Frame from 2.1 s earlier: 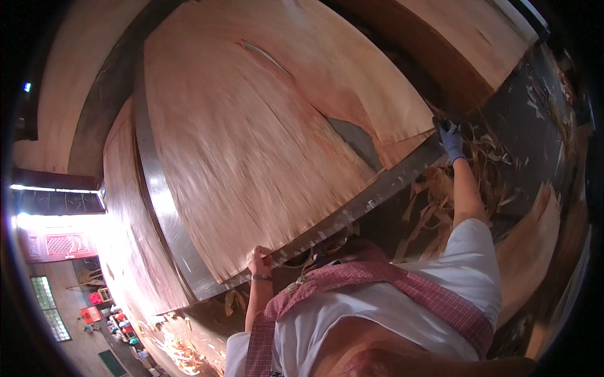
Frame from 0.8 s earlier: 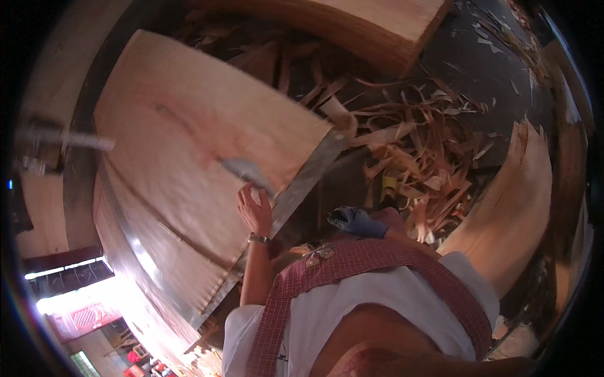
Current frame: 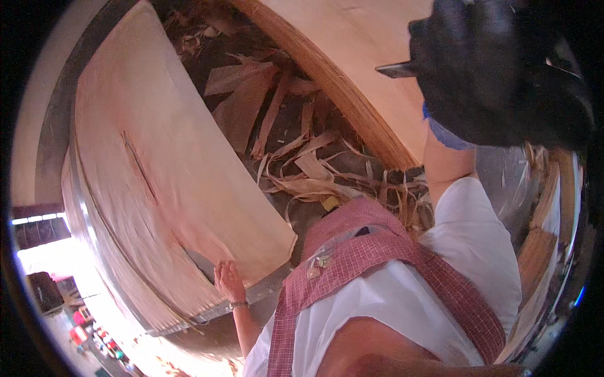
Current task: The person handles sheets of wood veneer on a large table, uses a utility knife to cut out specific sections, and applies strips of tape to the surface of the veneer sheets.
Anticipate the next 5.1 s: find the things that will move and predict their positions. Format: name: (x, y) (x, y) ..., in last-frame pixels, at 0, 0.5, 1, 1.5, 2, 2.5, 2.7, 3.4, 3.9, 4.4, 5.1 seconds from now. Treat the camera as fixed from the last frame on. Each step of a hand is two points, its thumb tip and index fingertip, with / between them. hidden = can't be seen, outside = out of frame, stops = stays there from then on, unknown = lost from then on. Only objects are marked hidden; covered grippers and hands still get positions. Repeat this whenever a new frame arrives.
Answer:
orange veneer strip with a knot: (241, 104) (241, 104) (247, 97) (226, 48) (212, 23) outside outside (120, 16) (69, 57) (40, 103) (83, 202)
utility knife: (401, 70) (275, 82) (273, 97) (243, 63) (249, 22) outside outside hidden hidden hidden (91, 137)
left hand: (233, 268)/(227, 262) (184, 146)/(173, 140) (164, 89)/(152, 103) (168, 102)/(156, 109) (214, 20)/(221, 26) outside unknown
right hand: (457, 4)/outside (271, 85)/(275, 87) (268, 97)/(269, 101) (245, 66)/(240, 61) (242, 41)/(234, 41) outside outside unknown

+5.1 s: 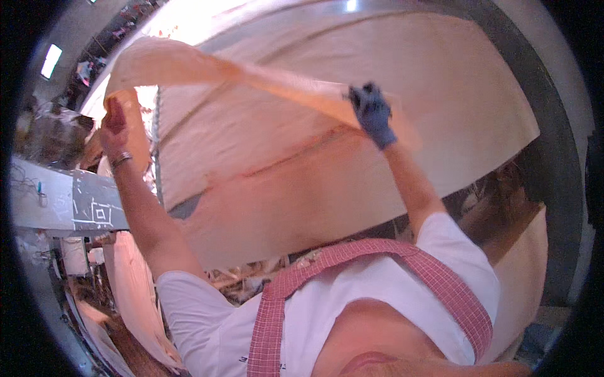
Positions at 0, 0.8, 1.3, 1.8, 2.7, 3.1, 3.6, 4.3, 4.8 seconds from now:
orange veneer strip with a knot: (255, 78) (285, 151) (295, 157) (297, 197) (288, 172) (293, 170) (292, 170) (291, 170) (293, 161)
utility knife: (351, 95) (395, 133) (405, 141) (433, 102) (386, 129) (388, 128) (387, 129) (387, 132) (228, 190)
left hand: (105, 116)/(108, 105) (208, 197)/(209, 199) (212, 208)/(219, 211) (176, 189)/(185, 196) (192, 216)/(201, 216) (199, 223)/(205, 229) (198, 224)/(204, 231) (200, 202)/(182, 201) (184, 224)/(170, 211)
right hand: (352, 96)/(353, 89) (397, 128)/(389, 121) (408, 136)/(399, 129) (435, 120)/(433, 109) (386, 132)/(386, 119) (385, 131)/(387, 118) (385, 132)/(385, 119) (386, 137)/(386, 124) (236, 193)/(227, 188)

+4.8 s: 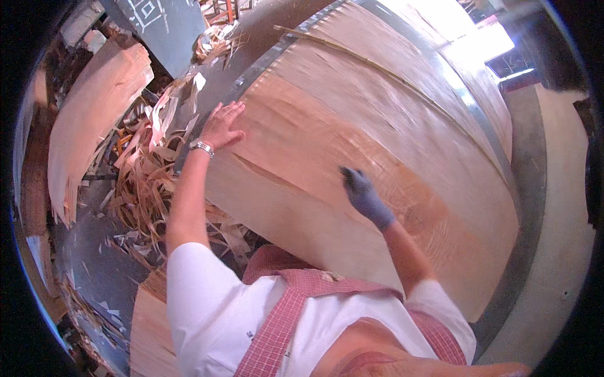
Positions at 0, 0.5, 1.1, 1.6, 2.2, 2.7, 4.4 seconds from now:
utility knife: (345, 173) (233, 130) (331, 193) (409, 244) (469, 262) (321, 103) (440, 265)
left hand: (244, 134)/(246, 104) (221, 132)/(245, 112) (287, 167)/(297, 140) (327, 188)/(341, 159) (346, 197)/(351, 166) (275, 95)/(265, 83) (382, 190)/(395, 165)
right hand: (349, 184)/(346, 170) (238, 142)/(240, 132) (339, 200)/(334, 194) (411, 249)/(407, 244) (468, 261)/(470, 258) (324, 115)/(327, 112) (441, 272)/(442, 265)

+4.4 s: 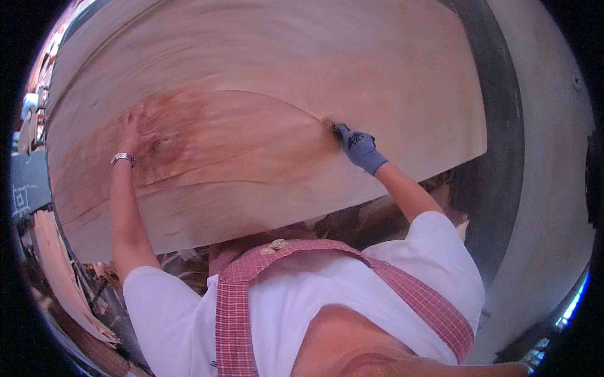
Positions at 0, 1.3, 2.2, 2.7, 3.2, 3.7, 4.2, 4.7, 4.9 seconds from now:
utility knife: (337, 130) (277, 286) hidden hidden hidden hidden (55, 180) (51, 167) (50, 162)
white tape strip: hidden hidden hidden hidden hidden hidden (55, 152) (72, 114) (70, 100)
trimmed veneer offcut: (344, 90) (263, 272) hidden hidden hidden hidden hidden hidden hidden
left hand: (155, 137)/(143, 106) (111, 120)/(109, 105) unknown
right hand: (345, 139)/(342, 128) (270, 289)/(279, 291) unknown

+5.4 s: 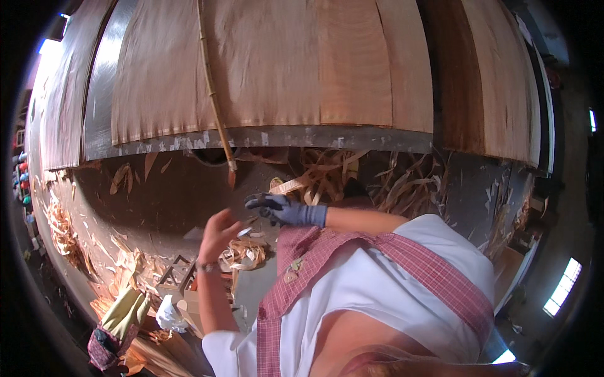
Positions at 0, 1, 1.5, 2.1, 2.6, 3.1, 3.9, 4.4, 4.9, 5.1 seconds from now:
utility knife: (257, 198) (363, 88) (395, 104) (380, 24) outside outside outside outside outside outside
white tape strip: (243, 231) (379, 122) (406, 119) (401, 56) outside outside outside outside outside outside
left hand: (236, 224)/(230, 227) (327, 121)/(319, 108) (387, 132)/(385, 112) (390, 67)/(384, 48) (346, 9)/outside outside outside outside outside outside
right hand: (263, 207)/(255, 203) (373, 99)/(374, 100) (400, 116)/(399, 122) (386, 36)/(382, 40) outside outside outside outside outside outside

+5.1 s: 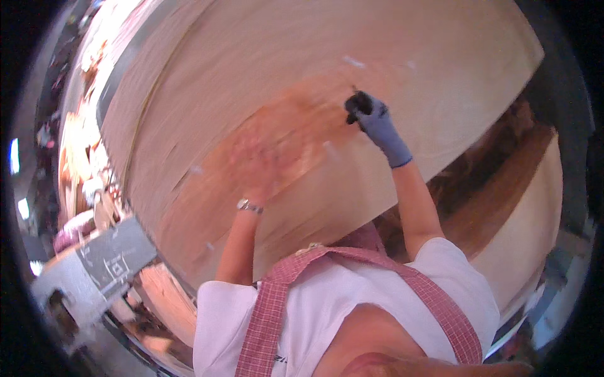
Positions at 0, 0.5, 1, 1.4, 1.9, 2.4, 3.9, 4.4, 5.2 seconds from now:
large pale veneer sheet: (241, 99) (241, 99) (241, 99) (241, 99) (169, 131) (177, 168) (324, 368) outside outside
orange veneer strip with a knot: (264, 141) (264, 141) (264, 141) (264, 141) (264, 141) (307, 147) (340, 240) (403, 291) (408, 305)
utility knife: (357, 94) (232, 137) (206, 237) (170, 251) (166, 238) (190, 260) outside outside outside
thin bamboo stick: (160, 75) (160, 75) (160, 75) (160, 75) (222, 122) (273, 149) hidden hidden hidden
left hand: (274, 151)/(260, 134) (186, 204)/(175, 189) (180, 229)/(166, 217) (133, 194)/(122, 187) (117, 130)/(109, 120) (165, 209)/(171, 201) (232, 306)/(246, 297) (290, 323)/(292, 322) (312, 351)/(314, 347)
right hand: (345, 105)/(345, 104) (229, 150)/(238, 141) (203, 241)/(213, 238) (165, 254)/(171, 250) (159, 233)/(162, 225) (184, 257)/(189, 255) outside outside outside

